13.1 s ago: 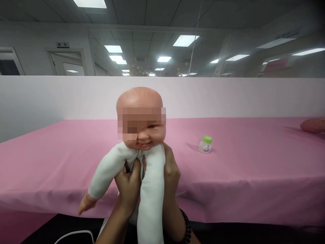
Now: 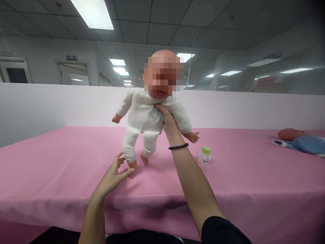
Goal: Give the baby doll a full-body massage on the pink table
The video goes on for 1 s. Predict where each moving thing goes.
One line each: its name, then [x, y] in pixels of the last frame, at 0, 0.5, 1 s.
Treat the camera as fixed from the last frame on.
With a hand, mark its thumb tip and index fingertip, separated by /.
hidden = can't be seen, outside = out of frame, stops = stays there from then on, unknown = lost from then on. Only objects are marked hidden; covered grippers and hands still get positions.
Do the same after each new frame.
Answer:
baby doll with white cloth body: [149, 114] [150, 118] [151, 122]
left hand: [132, 166]/[124, 151] [134, 172]/[128, 159] [134, 173]/[131, 172]

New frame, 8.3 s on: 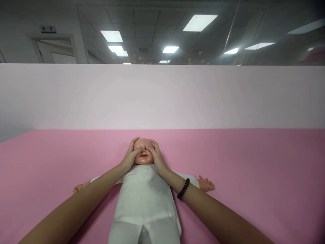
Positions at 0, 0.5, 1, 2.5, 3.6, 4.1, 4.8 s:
left hand: [143, 146]/[139, 138] [140, 145]/[140, 139] [141, 145]/[140, 139] [140, 146]/[139, 139] [145, 157]/[139, 139] [143, 164]/[138, 138] [143, 162]/[139, 138]
right hand: [147, 145]/[149, 140] [150, 145]/[149, 141] [148, 146]/[149, 141] [147, 146]/[149, 141] [146, 158]/[149, 139] [147, 163]/[149, 139] [148, 163]/[149, 139]

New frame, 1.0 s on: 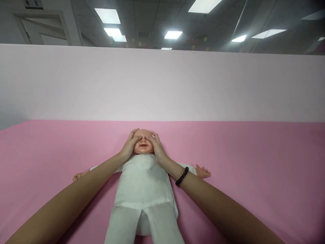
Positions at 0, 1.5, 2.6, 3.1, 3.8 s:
left hand: [140, 136]/[139, 130] [140, 136]/[139, 130] [145, 147]/[138, 130] [143, 154]/[137, 129] [143, 152]/[138, 128]
right hand: [147, 136]/[149, 132] [147, 136]/[149, 132] [145, 148]/[148, 130] [146, 153]/[149, 130] [147, 153]/[148, 130]

